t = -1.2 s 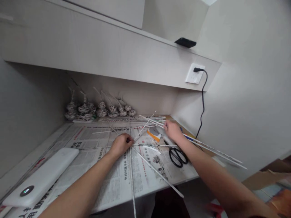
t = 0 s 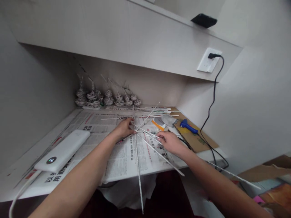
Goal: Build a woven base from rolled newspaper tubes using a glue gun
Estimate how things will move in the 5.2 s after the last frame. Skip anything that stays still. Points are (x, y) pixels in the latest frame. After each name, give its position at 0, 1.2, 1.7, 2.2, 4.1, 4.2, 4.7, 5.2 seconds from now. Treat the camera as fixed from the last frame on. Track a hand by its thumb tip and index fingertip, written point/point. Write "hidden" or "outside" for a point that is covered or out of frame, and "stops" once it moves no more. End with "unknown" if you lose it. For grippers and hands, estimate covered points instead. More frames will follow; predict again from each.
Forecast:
long doubled newspaper weaving tube: (182, 150) (166, 148) (162, 149) (163, 150) (162, 150) stops
left hand: (135, 133)/(134, 121) (136, 132)/(137, 126) (133, 127)/(136, 128) (134, 128)/(136, 129) (139, 125)/(137, 125) (138, 125)/(137, 126) (139, 127)/(136, 128) (138, 129)/(136, 129)
right hand: (159, 138)/(156, 138) (149, 137)/(147, 135) (140, 127)/(141, 129) (139, 129)/(139, 128) (140, 125)/(140, 125) (140, 125)/(140, 125) (140, 125)/(141, 125) (138, 127)/(141, 127)

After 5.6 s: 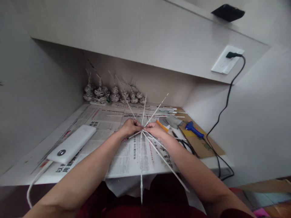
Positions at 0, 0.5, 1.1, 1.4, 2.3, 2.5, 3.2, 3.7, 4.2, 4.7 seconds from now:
star-shaped base of newspaper tubes: (142, 130) (145, 128) (149, 124) (151, 120) (142, 132) (141, 134) (144, 137) (141, 138) (141, 139) (137, 139)
long doubled newspaper weaving tube: (165, 150) (166, 153) (176, 151) (177, 146) (187, 154) (186, 156) (189, 156) (195, 154) (181, 149) (177, 130)
left hand: (143, 129)/(141, 129) (144, 128)/(139, 132) (151, 126)/(147, 126) (153, 123)/(150, 122) (145, 128)/(141, 130) (145, 130)/(141, 132) (148, 134)/(141, 135) (146, 135)/(141, 135) (145, 136)/(142, 136) (141, 137)/(138, 136)
right hand: (143, 129)/(145, 130) (146, 127)/(148, 129) (148, 122)/(152, 124) (150, 118)/(152, 119) (144, 131)/(146, 131) (143, 132)/(145, 133) (147, 135)/(147, 136) (148, 132)/(151, 136) (152, 143)/(151, 140) (153, 142)/(152, 130)

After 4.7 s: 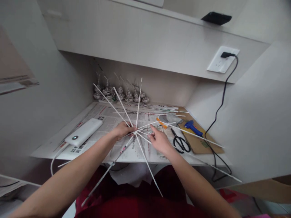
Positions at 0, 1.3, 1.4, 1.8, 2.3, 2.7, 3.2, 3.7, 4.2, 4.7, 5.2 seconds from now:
star-shaped base of newspaper tubes: (135, 131) (136, 134) (136, 133) (133, 133) (131, 132) (126, 131) (118, 131) (118, 130) (118, 130) (118, 130) (123, 128)
long doubled newspaper weaving tube: (173, 126) (172, 125) (172, 125) (171, 128) (173, 127) (167, 120) (165, 138) (156, 129) (147, 115) (144, 119) (144, 118)
left hand: (139, 129)/(137, 129) (139, 132)/(137, 130) (139, 132)/(137, 129) (136, 132)/(133, 130) (134, 130)/(131, 128) (129, 129)/(126, 127) (119, 129)/(116, 127) (120, 129)/(116, 127) (119, 128)/(116, 127) (120, 128)/(116, 126) (125, 127)/(122, 124)
right hand: (150, 136)/(150, 125) (141, 133)/(141, 133) (140, 132)/(140, 131) (155, 123)/(156, 126) (186, 117)/(184, 123) (163, 118)/(159, 120) (158, 134)/(162, 128) (155, 131)/(158, 131) (146, 115)/(147, 116) (144, 120)/(144, 121) (129, 128)/(127, 128)

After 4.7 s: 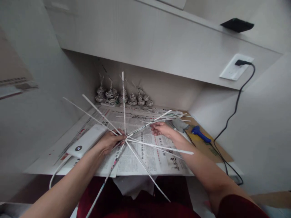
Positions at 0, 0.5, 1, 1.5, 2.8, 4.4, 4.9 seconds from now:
star-shaped base of newspaper tubes: (126, 139) (132, 137) (141, 135) (147, 134) (147, 135) (146, 137) (144, 135)
long doubled newspaper weaving tube: (152, 125) (155, 125) (164, 122) (171, 120) (182, 116) (182, 134) (175, 141)
left hand: (128, 137)/(123, 134) (135, 135)/(131, 132) (144, 134)/(140, 130) (150, 132)/(147, 129) (150, 134)/(147, 132) (148, 134)/(145, 133) (148, 133)/(144, 129)
right hand: (152, 126)/(152, 127) (139, 137)/(136, 136) (143, 134)/(143, 133) (149, 132)/(148, 133) (149, 133)/(150, 130) (151, 138)/(148, 139) (150, 140)/(149, 139)

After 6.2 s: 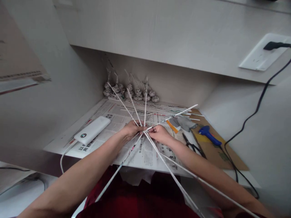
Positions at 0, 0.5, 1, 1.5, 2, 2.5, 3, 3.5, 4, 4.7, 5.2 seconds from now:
star-shaped base of newspaper tubes: (145, 131) (143, 130) (139, 124) (137, 119) (139, 109) (144, 119) (145, 118) (142, 121) (141, 122) (143, 123) (143, 125)
long doubled newspaper weaving tube: (173, 162) (174, 164) (174, 169) (163, 173) (174, 136) (194, 146) (198, 148) (198, 151) (199, 151) (193, 148) (192, 146)
left hand: (149, 128)/(147, 125) (148, 127)/(145, 124) (143, 123)/(140, 120) (140, 118)/(137, 115) (140, 107)/(136, 107) (144, 117)/(141, 118) (147, 126)/(147, 126) (136, 128)/(135, 126) (144, 123)/(142, 120) (146, 124)/(143, 121) (146, 125)/(144, 122)
right hand: (144, 135)/(148, 135) (142, 134)/(148, 132) (146, 140)/(147, 139) (185, 199)/(181, 190) (154, 128)/(154, 122) (144, 119)/(146, 121) (145, 117)/(148, 118) (143, 120)/(146, 121) stops

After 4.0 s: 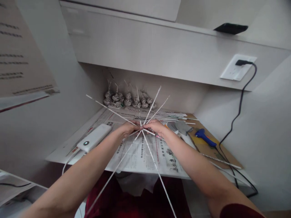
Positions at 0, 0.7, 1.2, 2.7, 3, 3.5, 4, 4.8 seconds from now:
star-shaped base of newspaper tubes: (141, 128) (143, 129) (143, 130) (142, 134) stops
long doubled newspaper weaving tube: (196, 152) (191, 149) (189, 148) (192, 138) (185, 119) (175, 120) (145, 102) (181, 128)
left hand: (144, 128)/(142, 126) (146, 129)/(143, 127) (146, 130)/(144, 127) (143, 135)/(142, 132) (144, 135)/(141, 133) (143, 134)/(141, 131) stops
right hand: (142, 127)/(145, 127) (145, 127)/(145, 127) (144, 128)/(145, 128) (153, 142)/(149, 131) (162, 126)/(161, 126) (143, 129)/(147, 132) (144, 127)/(143, 126) (144, 131)/(144, 132)

